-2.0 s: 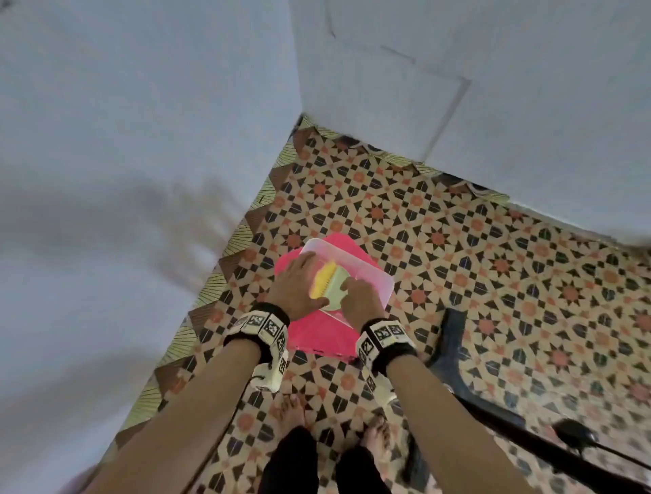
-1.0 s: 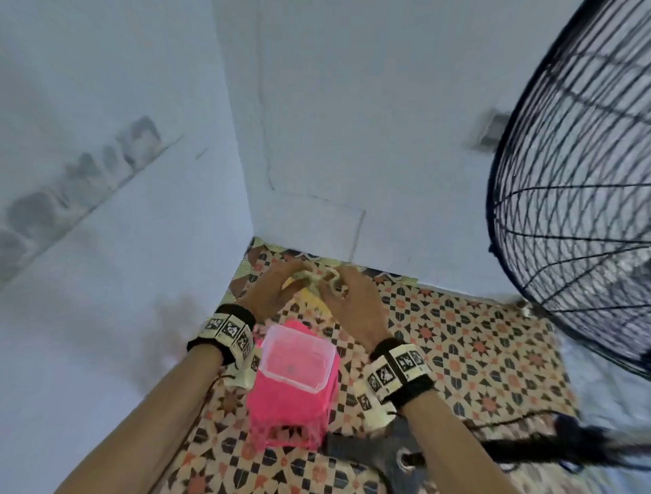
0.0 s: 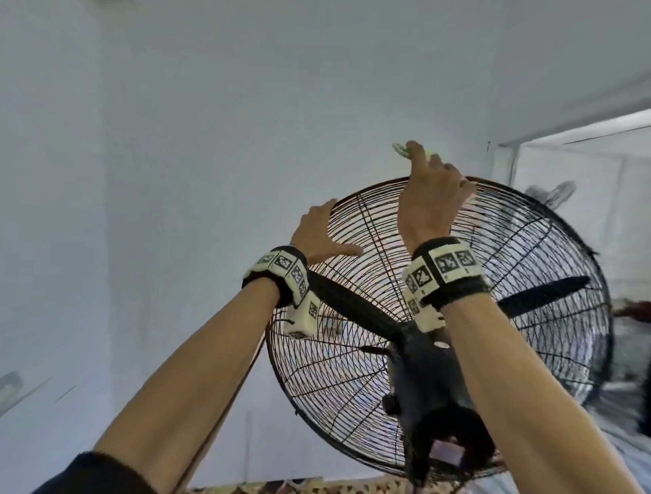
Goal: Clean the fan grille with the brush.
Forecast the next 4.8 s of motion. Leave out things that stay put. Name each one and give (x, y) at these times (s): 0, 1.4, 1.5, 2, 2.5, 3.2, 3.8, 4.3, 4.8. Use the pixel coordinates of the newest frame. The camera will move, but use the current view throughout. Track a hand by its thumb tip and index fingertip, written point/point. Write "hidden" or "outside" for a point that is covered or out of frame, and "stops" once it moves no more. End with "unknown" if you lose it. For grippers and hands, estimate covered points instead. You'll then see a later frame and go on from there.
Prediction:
pale green scrub brush with yellow bristles: (412, 155) (464, 178) (453, 188) (426, 190) (405, 187) (404, 201) (451, 205) (458, 230) (422, 247)
left hand: (364, 250)/(333, 200) (366, 261)/(324, 201) (367, 261)/(325, 203) (364, 262)/(331, 197) (363, 263)/(331, 197) (360, 262)/(328, 198) (363, 264)/(331, 198) (365, 271)/(330, 198) (364, 274)/(327, 200)
right hand: (423, 180)/(416, 141) (439, 203)/(430, 168) (430, 221)/(415, 183) (396, 231)/(383, 193) (405, 219)/(392, 198) (399, 234)/(397, 218) (419, 247)/(424, 218) (435, 274)/(428, 252) (403, 284)/(401, 273)

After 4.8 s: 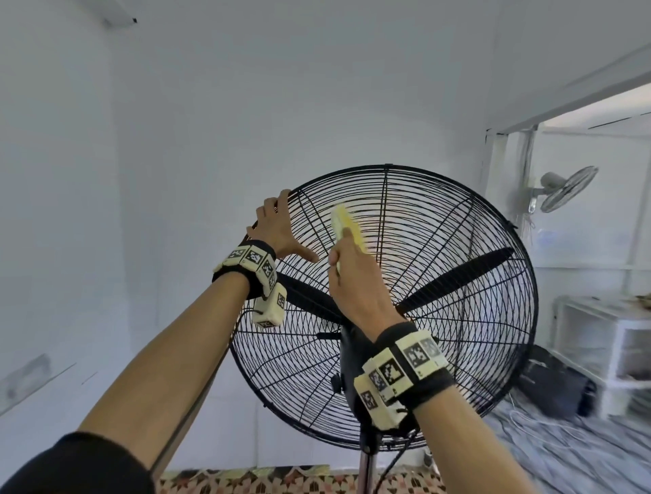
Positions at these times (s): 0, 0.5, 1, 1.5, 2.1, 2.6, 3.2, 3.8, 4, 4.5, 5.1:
pale green scrub brush with yellow bristles: (347, 231) (358, 251) (328, 251) (366, 246) (351, 276) (366, 289) (348, 308) (313, 263) (302, 241) (294, 174) (293, 199)
left hand: (316, 260)/(284, 194) (316, 260)/(282, 193) (314, 262)/(281, 195) (314, 261)/(281, 194) (317, 262)/(283, 193) (310, 262)/(279, 192) (313, 263)/(283, 193) (303, 262)/(279, 191) (301, 261)/(280, 192) (307, 264)/(281, 193) (307, 264)/(279, 195)
right hand: (333, 266)/(333, 255) (356, 292)/(351, 249) (335, 286)/(335, 249) (364, 288)/(364, 249) (350, 316)/(350, 277) (350, 308)/(378, 284) (345, 310)/(379, 298) (315, 275)/(327, 258) (301, 230)/(314, 214) (292, 152)/(290, 135) (280, 160)/(286, 172)

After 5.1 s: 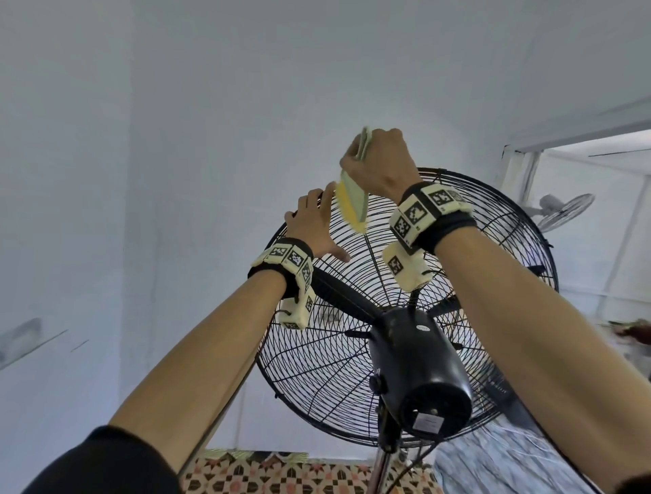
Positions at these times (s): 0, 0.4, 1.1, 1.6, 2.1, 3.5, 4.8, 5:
pale green scrub brush with yellow bristles: (354, 194) (358, 184) (375, 230) (381, 242) (390, 268) (394, 280) (292, 164) (314, 203)
left hand: (350, 260)/(328, 187) (349, 260)/(329, 185) (347, 261)/(326, 185) (346, 261)/(325, 184) (345, 261)/(324, 185) (348, 259)/(328, 183) (295, 281)/(269, 250) (295, 280)/(268, 248)
right hand: (349, 152)/(351, 166) (364, 153)/(358, 142) (376, 220)/(364, 196) (384, 234)/(370, 204) (397, 274)/(379, 249) (408, 293)/(407, 294) (307, 186)/(293, 159) (295, 226)/(283, 202)

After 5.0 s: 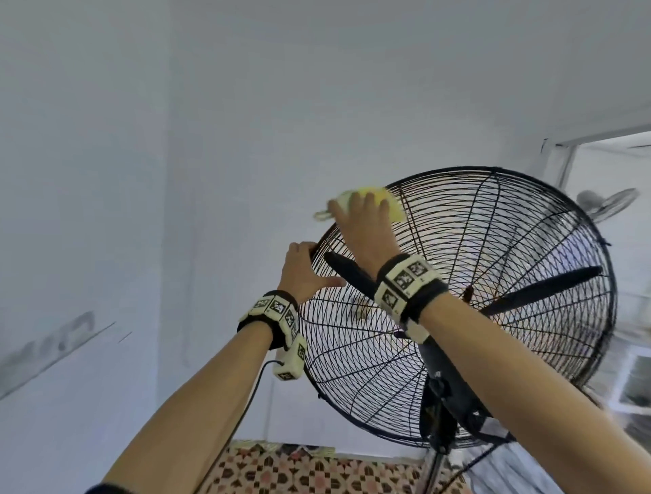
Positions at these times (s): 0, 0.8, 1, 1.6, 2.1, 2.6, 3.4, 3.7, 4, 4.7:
pale green scrub brush with yellow bristles: (370, 204) (398, 192) (359, 238) (359, 210) (410, 224) (397, 241) (372, 259) (382, 262) (417, 247) (385, 275)
left hand: (347, 280)/(317, 248) (341, 283)/(313, 249) (343, 285)/(315, 262) (348, 280)/(315, 251) (343, 283)/(313, 249) (343, 283)/(312, 249) (344, 283)/(313, 248) (351, 281)/(317, 232) (360, 276)/(317, 238) (352, 278)/(319, 247)
right hand: (352, 226)/(339, 203) (383, 213)/(367, 201) (349, 267)/(332, 248) (365, 232)/(347, 212) (399, 264)/(385, 247) (376, 275)/(377, 250) (384, 290)/(379, 278) (409, 275)/(401, 260) (422, 293)/(415, 248) (389, 303)/(387, 277)

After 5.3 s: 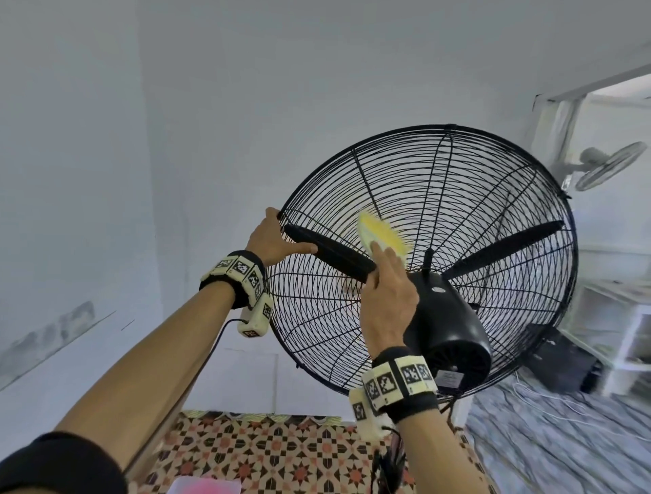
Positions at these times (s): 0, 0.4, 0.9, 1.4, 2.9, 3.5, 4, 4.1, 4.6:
pale green scrub brush with yellow bristles: (380, 237) (377, 238) (372, 254) (373, 262) (362, 272) (330, 244) (240, 194) (236, 176) (256, 210)
left hand: (316, 247)/(283, 218) (315, 248)/(282, 219) (315, 249)/(280, 219) (311, 247)/(278, 218) (312, 248)/(277, 219) (307, 261)/(273, 228) (308, 262)/(273, 226) (305, 264)/(274, 231) (302, 268)/(273, 237)
right hand: (372, 272)/(375, 243) (365, 272)/(370, 244) (360, 288)/(365, 259) (365, 295)/(369, 267) (362, 294)/(366, 268) (332, 276)/(339, 252) (251, 206)/(244, 191) (241, 186)/(239, 173) (259, 212)/(255, 209)

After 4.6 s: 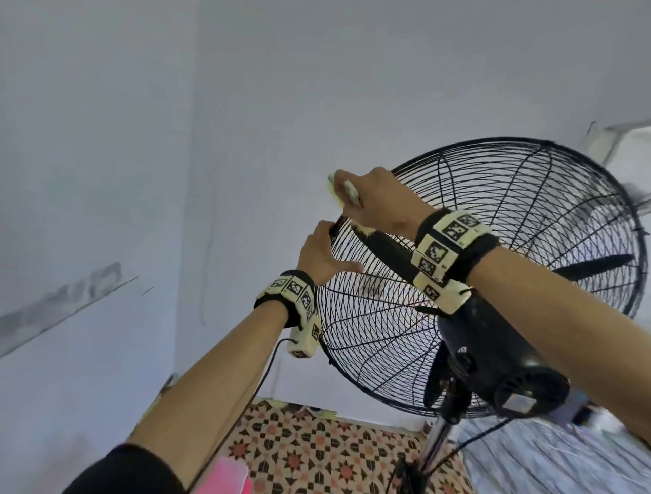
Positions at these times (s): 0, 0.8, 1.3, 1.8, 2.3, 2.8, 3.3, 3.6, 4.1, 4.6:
pale green scrub brush with yellow bristles: (346, 202) (388, 236) (403, 259) (423, 275) (415, 276) (431, 280) (405, 263) (411, 271) (377, 259) (318, 267)
left hand: (368, 266)/(336, 230) (364, 265)/(331, 230) (361, 266)/(332, 228) (362, 267)/(333, 230) (361, 268)/(331, 230) (364, 267)/(333, 229) (361, 267)/(330, 230) (363, 269)/(332, 230) (349, 272)/(329, 234) (332, 302)/(312, 282)
right hand: (347, 205)/(346, 201) (392, 247)/(401, 246) (423, 280)/(420, 278) (448, 294)/(457, 293) (452, 305)/(454, 304) (455, 304)/(462, 301) (429, 291)/(430, 289) (428, 299)/(435, 296) (385, 276)/(369, 257) (310, 251)/(310, 243)

